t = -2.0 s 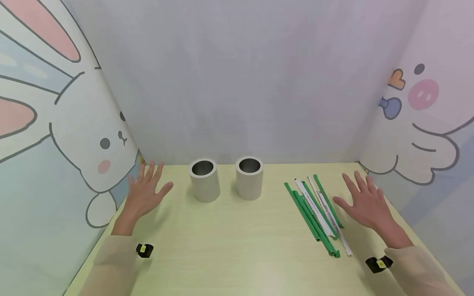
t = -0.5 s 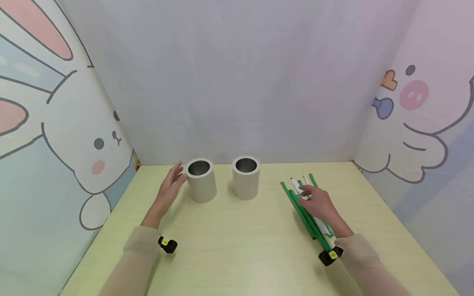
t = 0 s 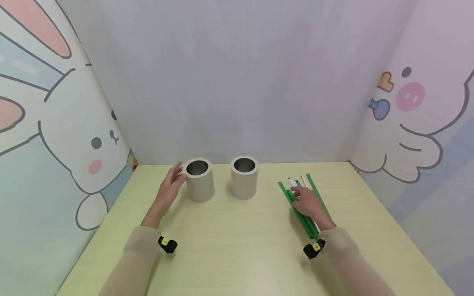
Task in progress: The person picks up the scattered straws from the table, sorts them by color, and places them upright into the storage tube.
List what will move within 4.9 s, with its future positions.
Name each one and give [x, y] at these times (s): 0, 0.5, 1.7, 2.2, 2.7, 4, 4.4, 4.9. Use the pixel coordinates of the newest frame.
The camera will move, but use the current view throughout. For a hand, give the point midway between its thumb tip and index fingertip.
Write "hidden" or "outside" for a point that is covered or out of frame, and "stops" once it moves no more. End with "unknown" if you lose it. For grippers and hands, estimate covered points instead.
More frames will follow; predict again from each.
green wrapped straw: [295, 210] [295, 210] [289, 197] [272, 180] [246, 159] [207, 145] [203, 165] [203, 165]
right hand: [295, 197] [292, 201] [286, 191] [271, 174] [246, 156] [205, 143] [209, 147] [266, 166]

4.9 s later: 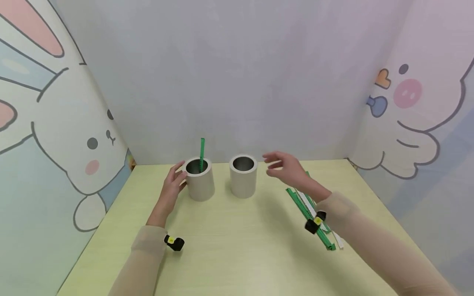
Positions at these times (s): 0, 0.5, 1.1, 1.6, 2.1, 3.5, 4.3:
green wrapped straw: [306, 216] [306, 216] [306, 216] [308, 216] [310, 216] [269, 180] [223, 140]
right hand: [265, 165] [297, 197] [302, 207] [305, 207] [306, 206] [268, 171] [223, 131]

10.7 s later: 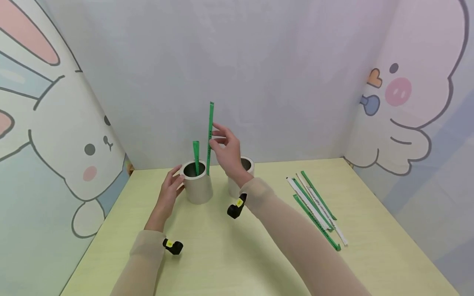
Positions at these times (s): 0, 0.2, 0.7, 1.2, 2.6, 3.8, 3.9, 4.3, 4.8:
green wrapped straw: [210, 139] [206, 136] [200, 149] [194, 167] stops
green wrapped straw: [316, 222] [316, 222] [316, 222] [316, 222] [316, 222] [304, 212] [300, 208] [281, 197] [247, 173]
right hand: [210, 130] [207, 127] [201, 143] [204, 150] [308, 213] [300, 204] [297, 201] [279, 189] [246, 166]

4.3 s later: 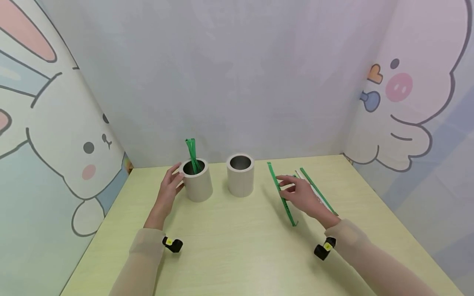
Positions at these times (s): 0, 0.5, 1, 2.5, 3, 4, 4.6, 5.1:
green wrapped straw: [281, 194] [247, 170] [217, 146] [195, 164] stops
right hand: [280, 186] [246, 163] [217, 139] [213, 142] [261, 151] [309, 188] stops

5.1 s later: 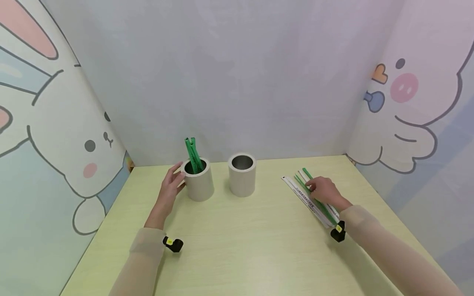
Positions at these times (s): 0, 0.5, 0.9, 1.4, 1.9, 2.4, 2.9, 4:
green wrapped straw: [315, 201] [311, 194] [297, 184] [271, 171] [244, 153] [220, 138] [205, 136] [196, 164]
right hand: [312, 192] [308, 185] [294, 176] [271, 162] [244, 146] [220, 131] [204, 130] [249, 145]

